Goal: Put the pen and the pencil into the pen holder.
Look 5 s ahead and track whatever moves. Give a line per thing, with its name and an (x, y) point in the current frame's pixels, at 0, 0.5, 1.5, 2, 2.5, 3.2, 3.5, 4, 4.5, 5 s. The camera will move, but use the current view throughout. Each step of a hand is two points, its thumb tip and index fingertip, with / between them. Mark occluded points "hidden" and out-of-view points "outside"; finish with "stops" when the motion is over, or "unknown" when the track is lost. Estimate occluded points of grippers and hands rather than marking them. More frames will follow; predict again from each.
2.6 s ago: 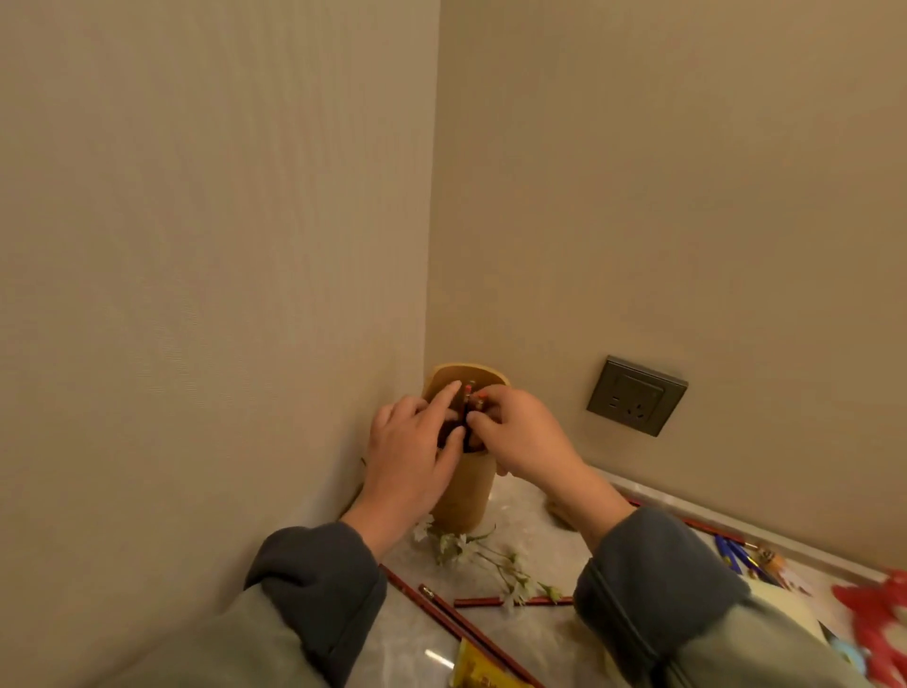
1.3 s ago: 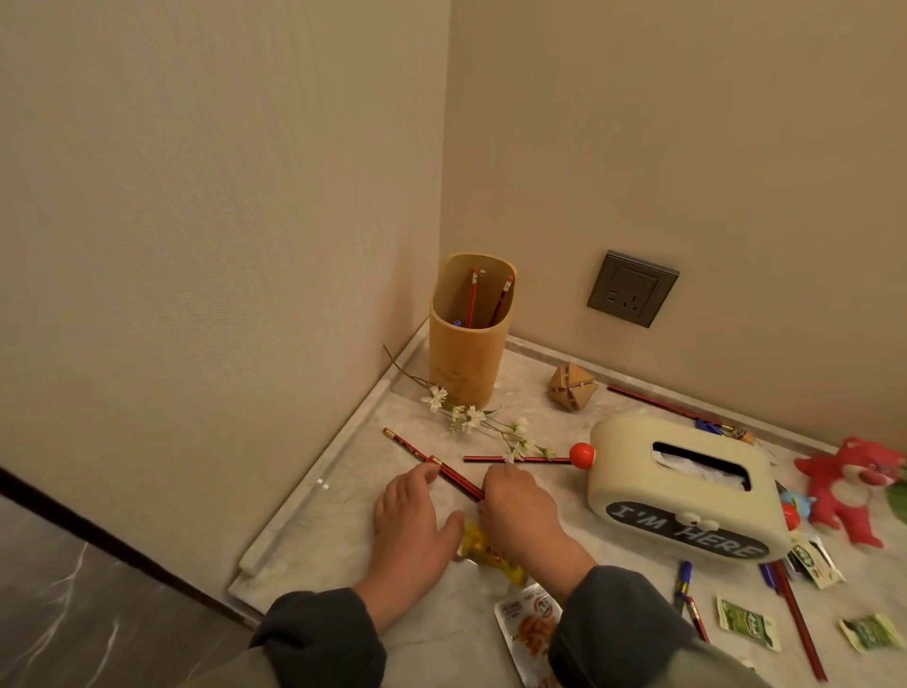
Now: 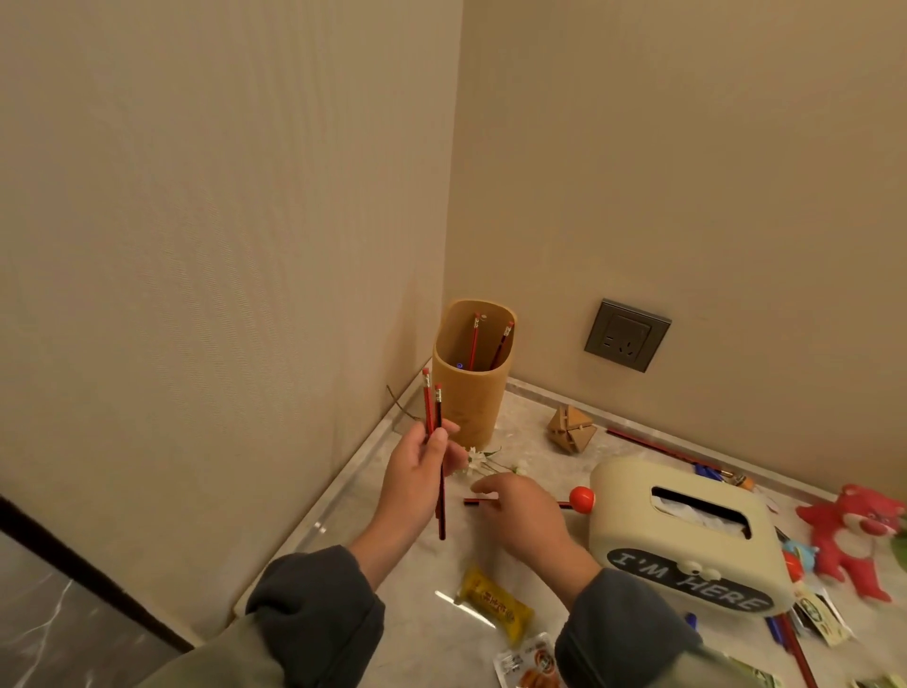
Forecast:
cream tissue box: (687, 536) (687, 536) (687, 536) (687, 536) (687, 536) (687, 536) (687, 536) (687, 536) (670, 513) (673, 511)
pair of red pencils: (435, 451) (429, 472) (448, 328) (486, 306) (492, 328) hidden hidden hidden hidden hidden
red pencil: (513, 502) (508, 479) (455, 331) (484, 307) (487, 308) hidden hidden hidden hidden hidden
bunch of red pencils and a blue pen: (791, 641) (791, 641) (791, 641) (791, 641) (791, 641) (791, 641) (791, 641) (791, 641) (775, 602) (767, 586)
left hand: (440, 428)/(457, 428) (441, 441)/(458, 450) (453, 299)/(475, 293) (496, 292)/(514, 292) (497, 322)/(513, 312) (558, 333)/(583, 322) (672, 423)/(700, 415) (803, 599)/(850, 597) (738, 579)/(737, 549) (754, 595)/(736, 557)
right hand: (480, 494)/(469, 477) (480, 469)/(479, 466) (464, 388)/(458, 395) (492, 321)/(486, 313) (497, 343)/(488, 340) (591, 386)/(589, 368) (720, 475)/(711, 454) (806, 620)/(814, 617) (756, 612)/(779, 606) (778, 612)/(776, 605)

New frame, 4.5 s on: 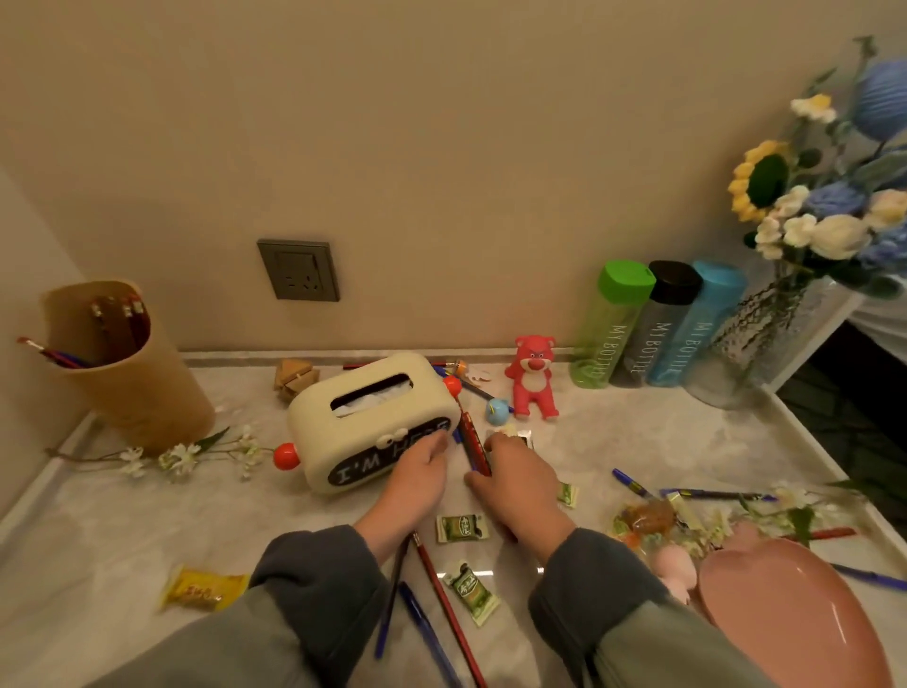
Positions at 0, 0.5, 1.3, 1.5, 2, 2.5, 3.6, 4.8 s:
cream tissue box: (373, 421) (376, 419) (339, 411) stops
bunch of red pencils and a blue pen: (476, 454) (472, 443) (461, 371) (412, 371) (169, 306) (58, 278) hidden hidden
bunch of two blue pens and a red pencil: (425, 610) (425, 610) (425, 610) (425, 610) (425, 610) (425, 610) (425, 610) (420, 579)
left hand: (441, 450)/(446, 425) (455, 457)/(450, 431) (454, 367)/(467, 347) (402, 337)/(403, 316) (167, 272)/(180, 249) (56, 264)/(64, 237) (370, 422)/(382, 401) (380, 513)/(376, 523)
right hand: (465, 469)/(484, 454) (487, 459)/(492, 454) (467, 403)/(456, 420) (413, 391)/(409, 414) (173, 340)/(174, 350) (81, 305)/(78, 302) (419, 429)/(402, 420) (413, 533)/(423, 541)

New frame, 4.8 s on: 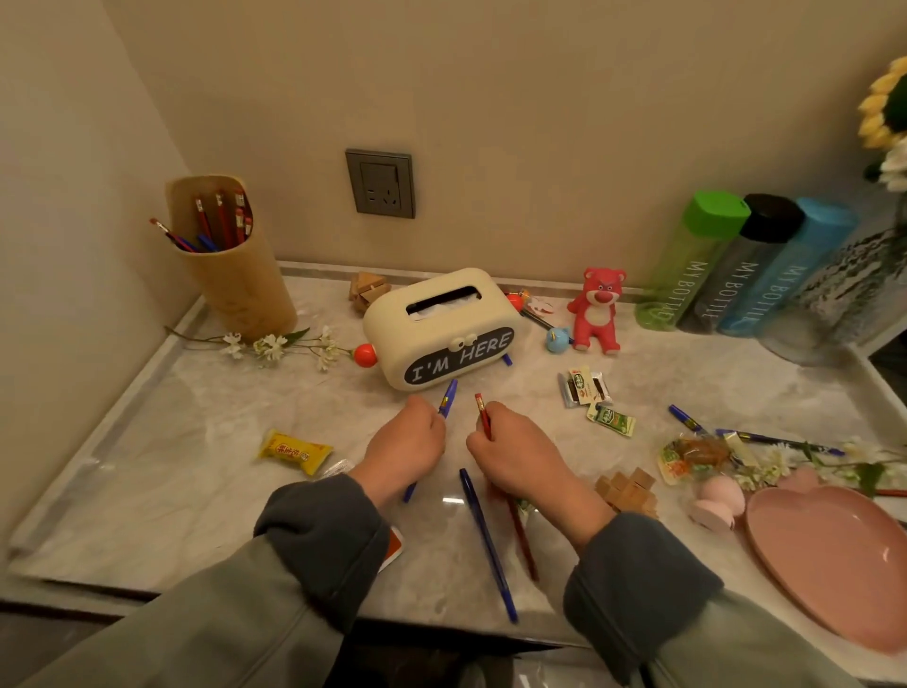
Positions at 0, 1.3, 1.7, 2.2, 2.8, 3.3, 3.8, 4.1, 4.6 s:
cream tissue box: (441, 328) (441, 328) (441, 328) (441, 328) (441, 328) (458, 332) (477, 358) (473, 376) (476, 371)
bunch of two blue pens and a red pencil: (475, 468) (245, 248) (143, 129) (211, 216) hidden hidden hidden hidden hidden
pair of blue pens: hidden hidden hidden hidden hidden hidden (512, 302) (498, 307) (471, 284)
left hand: (442, 411)/(437, 420) (258, 246)/(267, 230) (159, 129)/(171, 125) (213, 228)/(197, 180) (393, 240)/(395, 202) (503, 279)/(499, 256) (495, 297)/(484, 297) (494, 307)/(488, 321) (469, 250)/(478, 267)
right hand: (471, 430)/(480, 438) (241, 186)/(239, 222) (113, 70)/(134, 109) (214, 207)/(220, 182) (435, 245)/(424, 231) (532, 274)/(520, 266) (532, 316)/(520, 301) (526, 314)/(516, 307) (484, 325)/(493, 324)

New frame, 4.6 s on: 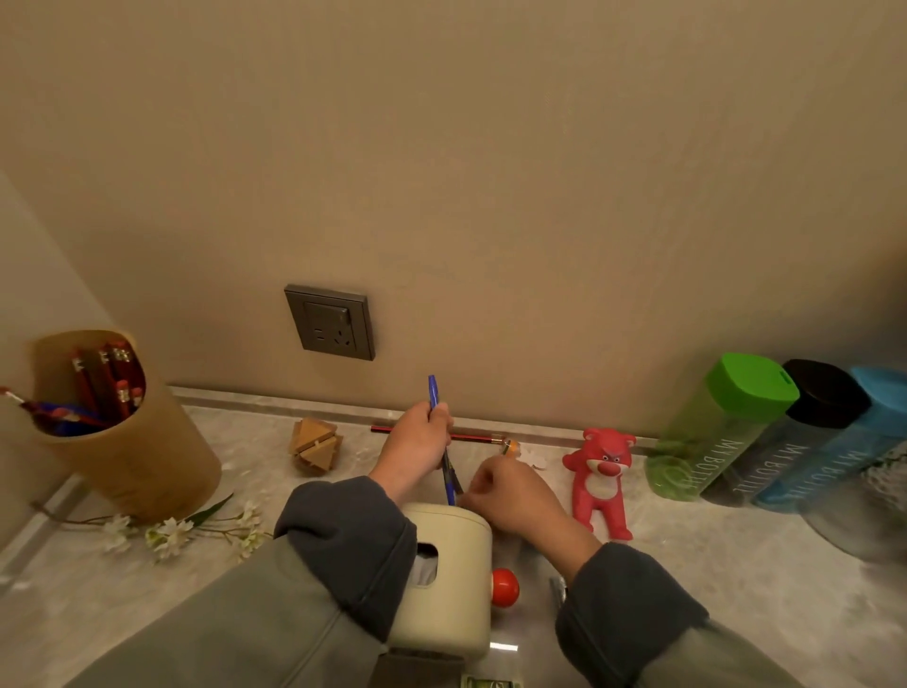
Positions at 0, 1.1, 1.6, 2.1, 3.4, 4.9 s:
pair of blue pens: (442, 443) (426, 405) (430, 390) (450, 373) outside (96, 385)
red pencil: (439, 434) (442, 435) (445, 453) (480, 414) (142, 305) (196, 369)
left hand: (441, 398)/(451, 419) (426, 390)/(434, 392) (429, 387)/(437, 390) (447, 378)/(455, 381) (2, 330)/(1, 305) (109, 380)/(104, 351)
right hand: (457, 496)/(469, 494) (465, 445)/(451, 427) (467, 449)/(467, 449) (457, 407)/(457, 411) (5, 312)/outside (134, 365)/(128, 357)

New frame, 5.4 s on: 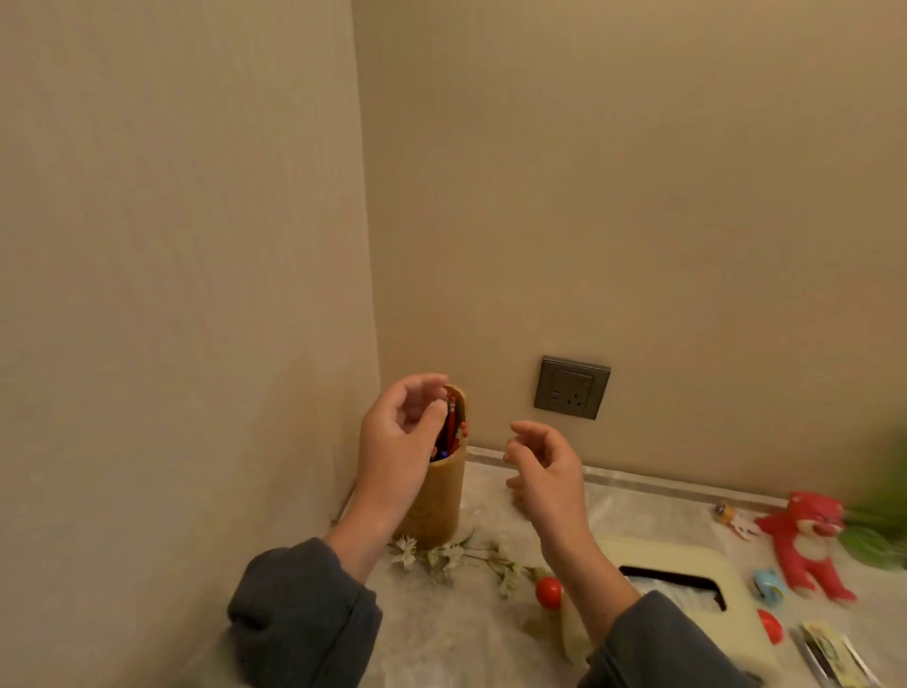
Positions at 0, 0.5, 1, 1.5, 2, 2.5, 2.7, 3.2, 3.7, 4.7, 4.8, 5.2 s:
blue ballpoint pen: hidden outside hidden hidden hidden outside outside outside outside (426, 403) (419, 412) hidden
blue ballpoint pen: hidden outside outside outside outside outside outside outside (871, 557) (453, 393) (450, 399) hidden
left hand: (440, 401)/(447, 380) (640, 526)/(656, 511) outside outside outside outside outside outside (845, 505)/(840, 474) (427, 391)/(430, 370) (422, 403)/(426, 384) (411, 419)/(414, 400)
right hand: (514, 441)/(512, 422) (687, 575)/(688, 546) outside outside outside outside outside outside (854, 521)/(850, 503) (452, 387)/(447, 375) (451, 396)/(448, 382) (447, 424)/(449, 391)

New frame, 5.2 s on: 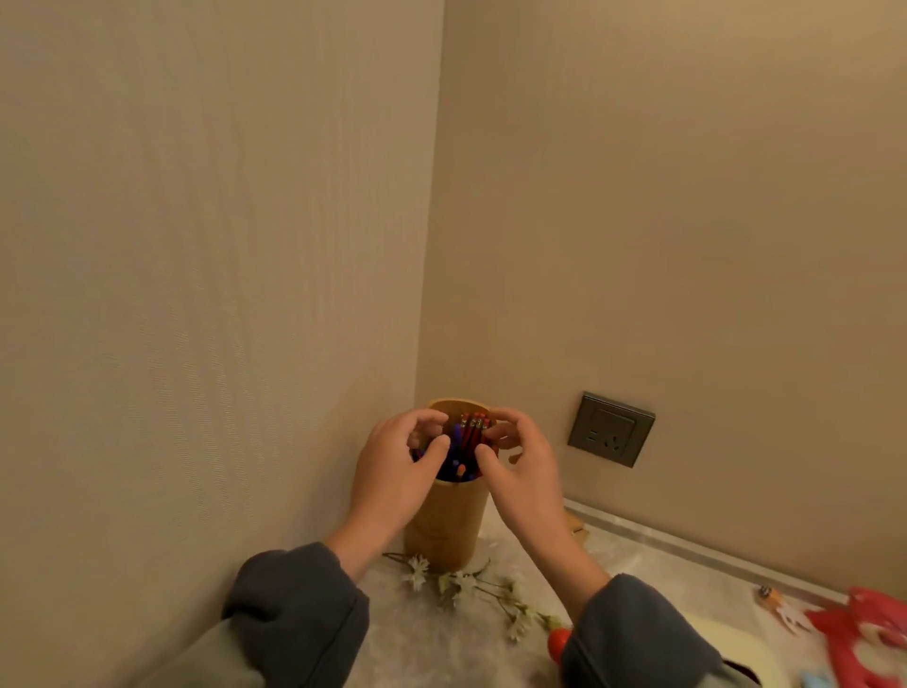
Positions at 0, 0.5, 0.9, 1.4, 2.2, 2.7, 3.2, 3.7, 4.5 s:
left hand: (442, 435)/(447, 416) (533, 445)/(550, 426) (899, 660)/outside outside outside outside outside outside outside
right hand: (478, 446)/(484, 412) (595, 484)/(602, 449) outside outside outside outside outside outside outside

